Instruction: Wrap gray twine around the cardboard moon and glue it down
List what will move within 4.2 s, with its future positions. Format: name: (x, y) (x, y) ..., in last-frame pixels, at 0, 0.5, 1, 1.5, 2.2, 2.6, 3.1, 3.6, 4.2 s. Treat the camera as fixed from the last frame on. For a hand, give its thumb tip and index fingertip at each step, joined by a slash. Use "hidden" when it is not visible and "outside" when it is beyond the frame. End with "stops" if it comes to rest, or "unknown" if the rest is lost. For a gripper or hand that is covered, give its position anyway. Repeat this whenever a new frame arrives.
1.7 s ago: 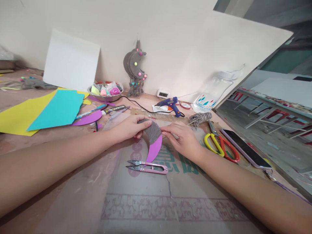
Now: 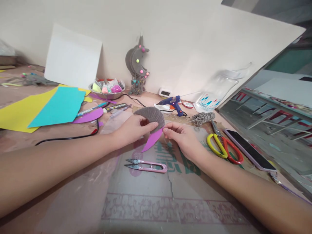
purple crescent moon wrapped in gray twine: (157, 124) (158, 124) (157, 123) (156, 121) (155, 121) (155, 121) (153, 119) (152, 118) (154, 120)
left hand: (159, 124)/(150, 134) (159, 128)/(155, 134) (157, 122)/(151, 130) (156, 120)/(150, 129) (156, 119)/(149, 128) (155, 119)/(149, 127) (153, 116)/(146, 126) (151, 115)/(145, 124) (155, 118)/(148, 126)
right hand: (164, 130)/(163, 132) (165, 130)/(167, 133) (166, 124)/(165, 133) (168, 124)/(169, 131) (165, 127)/(170, 129) (171, 133)/(169, 136) (173, 128)/(174, 136) (184, 132)/(190, 147) (169, 123)/(169, 123)

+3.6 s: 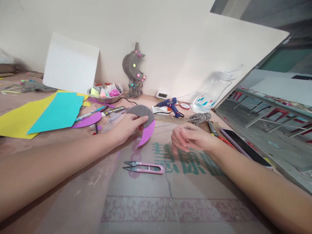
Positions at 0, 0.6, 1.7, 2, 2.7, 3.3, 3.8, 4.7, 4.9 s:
purple crescent moon wrapped in gray twine: (149, 120) (151, 122) (155, 126) (153, 125) (148, 120) stops
left hand: (148, 118)/(143, 127) (152, 120)/(146, 129) (157, 128)/(148, 137) (154, 124)/(147, 133) (148, 118)/(144, 127) stops
right hand: (179, 134)/(186, 147) (166, 125)/(166, 125) (159, 131)/(160, 136) (158, 133)/(156, 134) (174, 120)/(171, 128) (168, 125)/(165, 127) (166, 126)/(165, 132) (164, 131)/(159, 130) (165, 131)/(161, 133)

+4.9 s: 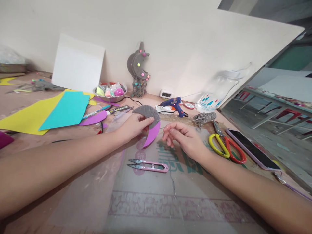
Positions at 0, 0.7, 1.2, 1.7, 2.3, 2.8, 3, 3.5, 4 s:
purple crescent moon wrapped in gray twine: (154, 120) (155, 121) (154, 120) (154, 121) (154, 122) (155, 122) (155, 122) (154, 121) (151, 113)
pink thread snips: (149, 166) (149, 166) (149, 166) (149, 166) (149, 166) (149, 166) (149, 166) (149, 166) (141, 164)
left hand: (155, 118)/(148, 128) (155, 119)/(148, 128) (155, 120)/(148, 128) (155, 120)/(149, 128) (156, 120)/(148, 128) (156, 120)/(149, 127) (155, 121)/(149, 128) (156, 119)/(150, 127) (153, 112)/(149, 125)
right hand: (170, 130)/(166, 132) (167, 131)/(171, 138) (168, 133)/(165, 137) (168, 131)/(176, 145) (168, 138)/(164, 136) (166, 135)/(164, 131) (168, 132)/(164, 134) (163, 137)/(163, 142) (152, 169)/(143, 161)

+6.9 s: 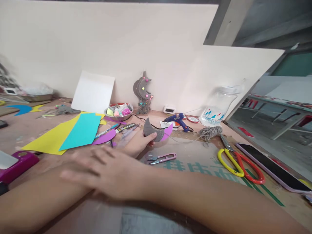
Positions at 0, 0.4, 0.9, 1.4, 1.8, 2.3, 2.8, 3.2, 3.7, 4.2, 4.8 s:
blue hot glue gun: (177, 119) (177, 119) (176, 120) (181, 116) (193, 132) (191, 141) stops
right hand: (96, 180)/(72, 173) (151, 169)/(161, 173) (175, 128)/(180, 124) (178, 122)/(176, 121) (187, 136)/(187, 141) (185, 144)/(186, 148) (183, 146)/(185, 146) (183, 146)/(183, 145) stops

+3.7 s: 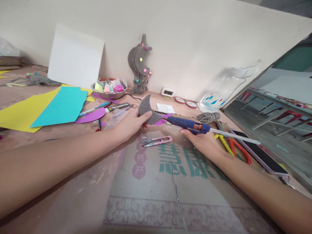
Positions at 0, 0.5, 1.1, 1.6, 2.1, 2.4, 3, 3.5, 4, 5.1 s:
purple crescent moon wrapped in gray twine: (152, 116) (152, 116) (152, 116) (151, 114) (153, 116) (153, 117) (153, 117) (153, 118) (157, 123) (159, 128)
blue hot glue gun: (188, 125) (188, 125) (189, 125) (191, 123) (212, 86) (179, 95) (176, 103) stops
left hand: (153, 113)/(151, 119) (155, 113)/(151, 117) (155, 114)/(152, 117) (153, 111)/(151, 114) (155, 113)/(152, 117) (156, 114)/(153, 116) (154, 114)/(152, 117) (155, 115)/(152, 119) (159, 121)/(156, 125) (162, 124)/(160, 130)
right hand: (181, 129)/(181, 128) (182, 129)/(181, 128) (182, 128)/(181, 127) (185, 127)/(185, 126) (209, 87)/(196, 93) (178, 96)/(178, 99) (181, 112)/(183, 113) (174, 127)/(175, 126) (177, 121)/(177, 123) (179, 116)/(177, 118)

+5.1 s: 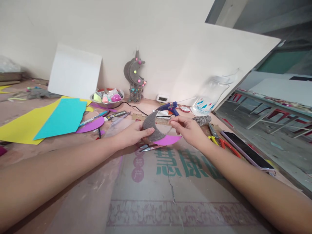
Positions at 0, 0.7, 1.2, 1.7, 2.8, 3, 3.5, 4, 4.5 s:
purple crescent moon wrapped in gray twine: (155, 133) (150, 127) (146, 130) (150, 133) (148, 131) (148, 131) (149, 132) stops
ball of gray twine: (202, 120) (202, 120) (202, 120) (202, 120) (196, 120) (200, 121) (197, 116) (195, 127) (205, 114)
left hand: (156, 130)/(155, 135) (151, 120)/(151, 118) (150, 120)/(149, 116) (151, 121)/(149, 122) (147, 117)/(144, 125) (148, 117)/(145, 125) (148, 117)/(145, 126) (149, 118)/(148, 124) (150, 120)/(150, 124)
right hand: (171, 122)/(170, 123) (166, 130)/(165, 133) unknown

